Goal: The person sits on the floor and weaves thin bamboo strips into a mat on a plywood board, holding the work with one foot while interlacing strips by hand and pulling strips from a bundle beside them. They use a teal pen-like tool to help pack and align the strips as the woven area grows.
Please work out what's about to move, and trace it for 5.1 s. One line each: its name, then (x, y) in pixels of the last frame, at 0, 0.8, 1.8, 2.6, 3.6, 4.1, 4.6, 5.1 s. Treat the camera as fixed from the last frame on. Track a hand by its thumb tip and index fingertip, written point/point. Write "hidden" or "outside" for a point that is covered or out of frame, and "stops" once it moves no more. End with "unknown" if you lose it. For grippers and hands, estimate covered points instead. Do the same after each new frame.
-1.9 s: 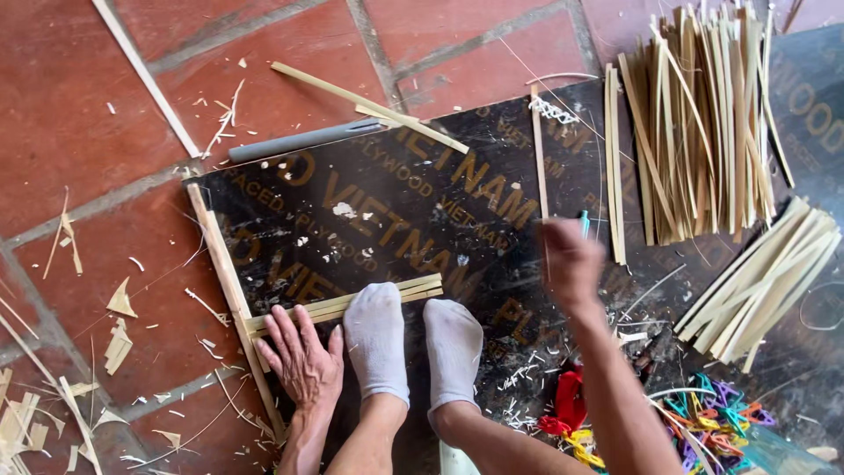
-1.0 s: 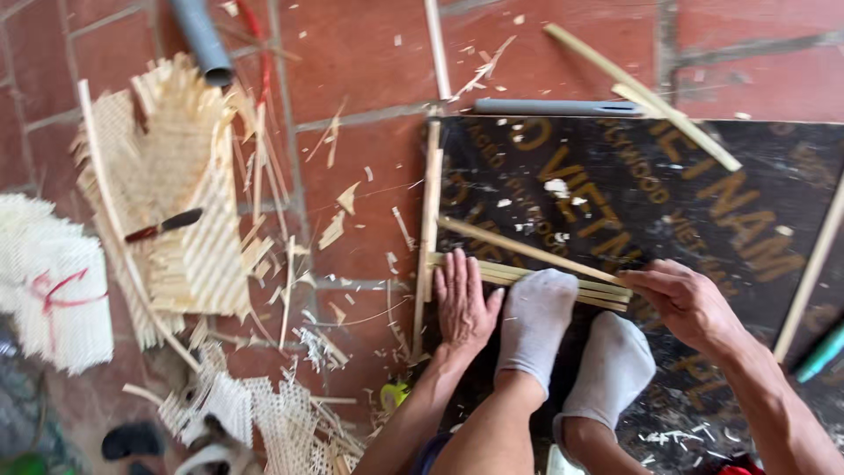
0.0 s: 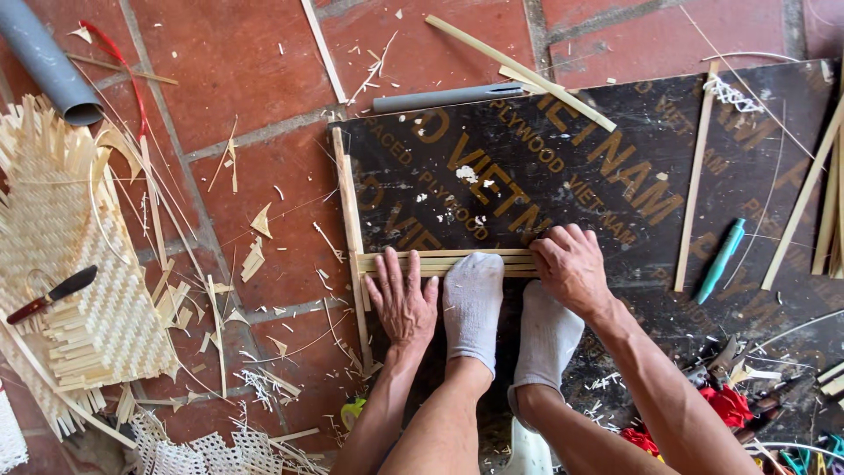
flat bamboo strip: (804, 191) (821, 164) (720, 139) (608, 118) (446, 227) (440, 239) (448, 244) (441, 255)
left hand: (434, 280)/(410, 251) (432, 279)/(399, 253) (432, 272)/(399, 247) (434, 260)/(401, 235) (432, 261)/(397, 236) (432, 270)/(401, 242) (429, 273)/(405, 242) (422, 282)/(398, 253)
right hand: (534, 254)/(534, 246) (752, 288)/(768, 289) (748, 249)/(762, 247) (693, 215)/(683, 202) (533, 221)/(524, 213) (529, 233)/(529, 227) (527, 263)/(526, 240) (530, 286)/(522, 253)

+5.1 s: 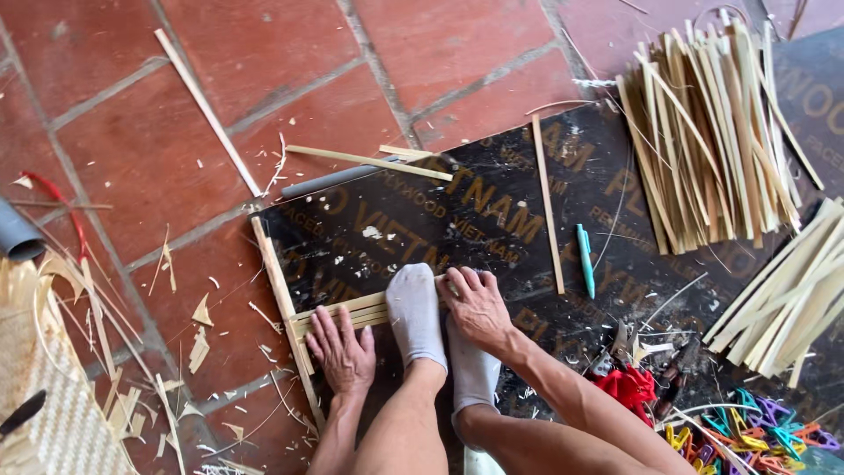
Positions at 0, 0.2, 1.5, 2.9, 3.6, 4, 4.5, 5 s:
flat bamboo strip: hidden hidden (485, 190) (363, 276) (366, 286) (366, 286) (366, 286) hidden
flat bamboo strip: hidden hidden hidden hidden hidden (633, 148) (481, 153) (370, 272)
left hand: (367, 329)/(339, 307) (366, 330)/(337, 306) (377, 302)/(338, 286) (374, 306)/(335, 287) (368, 318)/(327, 299) (366, 313)/(321, 299) (371, 302)/(328, 288) (372, 292)/(326, 279)
right hand: (453, 308)/(439, 282) (549, 252)/(541, 235) (549, 242)/(545, 233) (439, 263)/(437, 259) (581, 220)/(574, 211) (654, 221)/(663, 225) (529, 229)/(527, 224) (435, 279)/(426, 257)

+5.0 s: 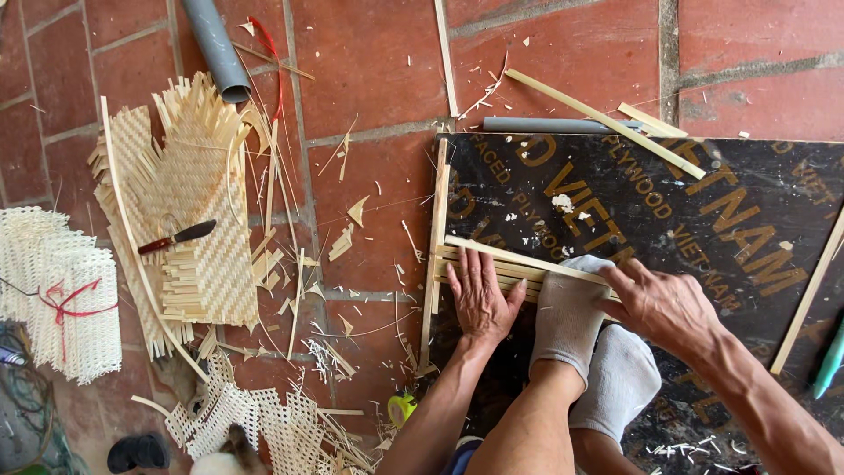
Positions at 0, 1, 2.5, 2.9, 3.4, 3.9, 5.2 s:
flat bamboo strip: hidden hidden outside (532, 236) (529, 241) (529, 245) (532, 253)
left hand: (523, 281)/(481, 246) (527, 282)/(487, 250) (516, 284)/(475, 249) (512, 274)/(476, 242) (500, 271)/(474, 244) (508, 269)/(470, 237) (519, 270)/(476, 241)
right hand: (609, 304)/(608, 274) (604, 246)/(598, 245) outside (615, 243)/(612, 237) (608, 244)/(603, 240) (619, 249)/(619, 245) outside

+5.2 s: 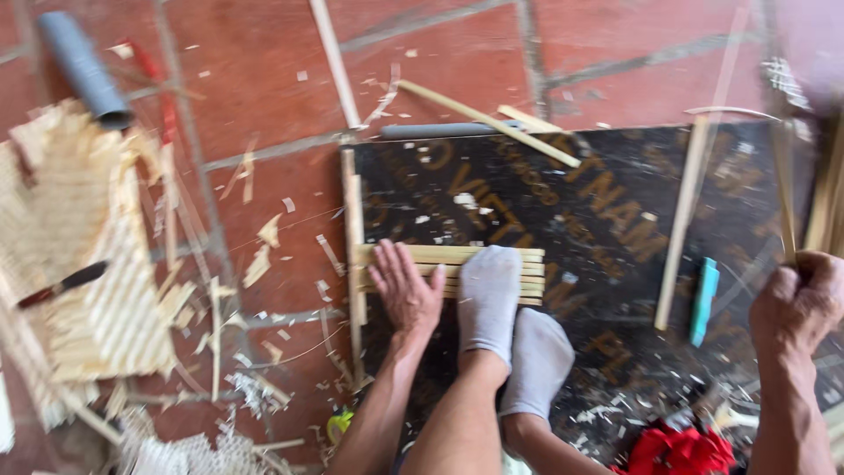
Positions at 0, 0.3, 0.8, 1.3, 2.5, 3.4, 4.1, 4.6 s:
flat bamboo strip: (783, 178) (455, 202) (443, 231) (442, 235) (445, 244) (434, 252) hidden hidden
flat bamboo strip: hidden hidden hidden hidden hidden (825, 198) (446, 222) (446, 228)
left hand: (439, 267)/(396, 244) (442, 259)/(395, 235) (443, 260)/(396, 236) (445, 263)/(395, 238) (433, 270)/(394, 239) (422, 269)/(385, 244) (437, 263)/(399, 239) (436, 264)/(398, 240)
right hand: (785, 277)/(780, 267) (531, 243)/(523, 228) (504, 233)/(508, 223) (500, 234)/(504, 232) (536, 251)/(533, 247) (768, 290)/(767, 294) (527, 217)/(520, 213) (525, 223)/(520, 219)

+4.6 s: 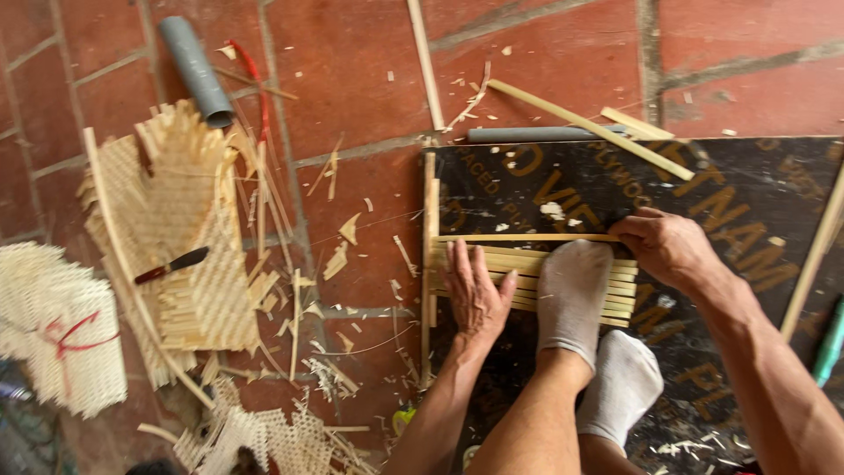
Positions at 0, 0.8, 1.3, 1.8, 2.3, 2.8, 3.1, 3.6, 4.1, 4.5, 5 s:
flat bamboo strip: (530, 237) (529, 259) (529, 259) (529, 259) (529, 259) hidden hidden hidden hidden hidden hidden
flat bamboo strip: hidden hidden outside outside outside (518, 228) (517, 228) (533, 244) stops
flat bamboo strip: hidden hidden hidden outside outside outside outside outside outside outside (768, 164)
left hand: (514, 272)/(475, 245) (508, 278)/(465, 245) (499, 274)/(456, 245) (502, 275)/(458, 244) (505, 272)/(462, 241) (512, 262)/(468, 236) (513, 264)/(471, 237) (511, 268)/(476, 231) (501, 268)/(460, 236) (510, 275)/(479, 243) (504, 266)/(484, 239)
right hand: (620, 236)/(613, 230) (701, 274)/(702, 268) outside outside outside (595, 229)/(589, 222) (593, 228)/(590, 222) (633, 253)/(634, 248) (818, 284)/(817, 281) outside (798, 293)/(798, 268)

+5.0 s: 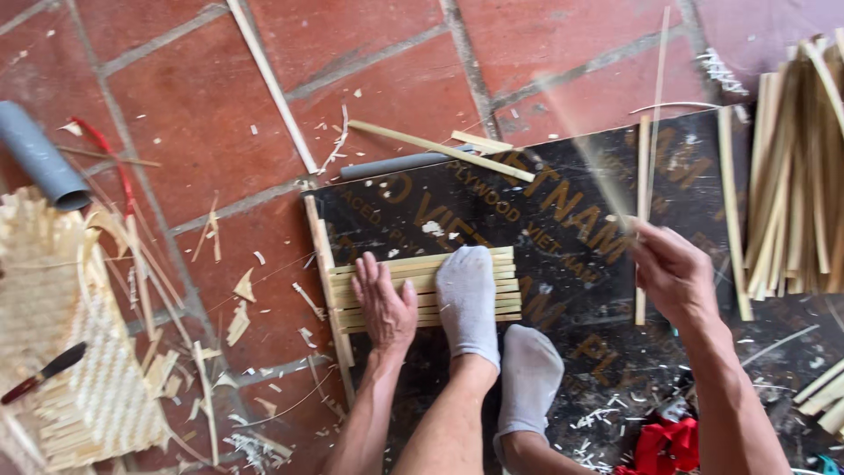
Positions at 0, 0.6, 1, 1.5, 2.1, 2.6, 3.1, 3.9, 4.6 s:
flat bamboo strip: (587, 152) (410, 245) (413, 245) (423, 249) (421, 251) (414, 253) (414, 253) hidden hidden
flat bamboo strip: (733, 214) (733, 214) (733, 214) (733, 214) (733, 214) (733, 214) (728, 188) (419, 227) (416, 242)
left hand: (408, 283)/(382, 261) (409, 275)/(381, 257) (411, 277)/(382, 256) (412, 278)/(373, 253) (413, 282)/(372, 256) (410, 288)/(367, 261) (411, 274)/(372, 250) (408, 265)/(371, 246) (410, 274)/(367, 251)
right hand: (632, 249)/(627, 230) (471, 233)/(473, 231) (473, 233)/(473, 231) (501, 237)/(500, 230) (499, 247)/(498, 243) (704, 277)/(702, 267) (732, 301)/(732, 295) (502, 209)/(495, 203) (498, 232)/(496, 228)

